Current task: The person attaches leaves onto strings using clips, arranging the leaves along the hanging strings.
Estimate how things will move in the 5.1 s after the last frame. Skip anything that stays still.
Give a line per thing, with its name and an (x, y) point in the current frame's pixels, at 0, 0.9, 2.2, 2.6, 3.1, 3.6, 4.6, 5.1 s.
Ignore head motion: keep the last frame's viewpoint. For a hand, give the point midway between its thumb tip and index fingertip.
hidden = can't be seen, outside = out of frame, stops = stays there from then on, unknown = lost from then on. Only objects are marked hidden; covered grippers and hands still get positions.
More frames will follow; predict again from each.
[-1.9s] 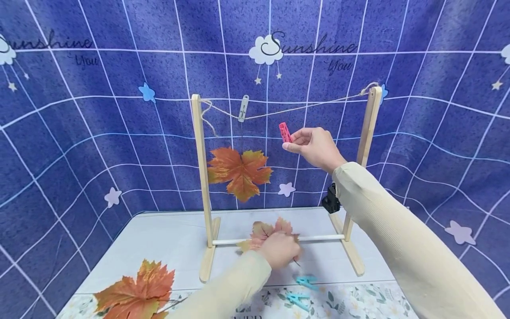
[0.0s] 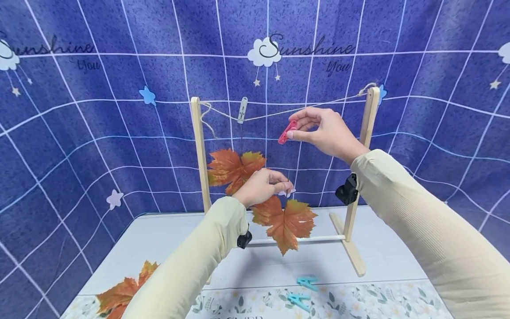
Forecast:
red clothespin: (288, 132) (283, 102) (277, 111) (277, 112) (276, 113) stops
orange maple leaf: (284, 222) (286, 186) (281, 175) (280, 175) (279, 174) (278, 174) (281, 179) (281, 179)
left hand: (286, 189) (277, 146) (274, 135) stops
right hand: (284, 128) (279, 95) (271, 105) (269, 104) (268, 105) (269, 107) (272, 104) (267, 107)

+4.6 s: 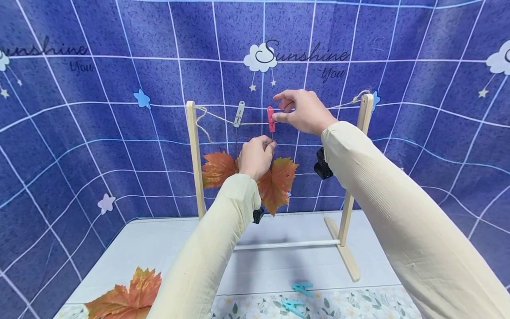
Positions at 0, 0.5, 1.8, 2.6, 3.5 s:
orange maple leaf: (277, 183) (277, 183) (274, 181) (275, 181) (268, 235)

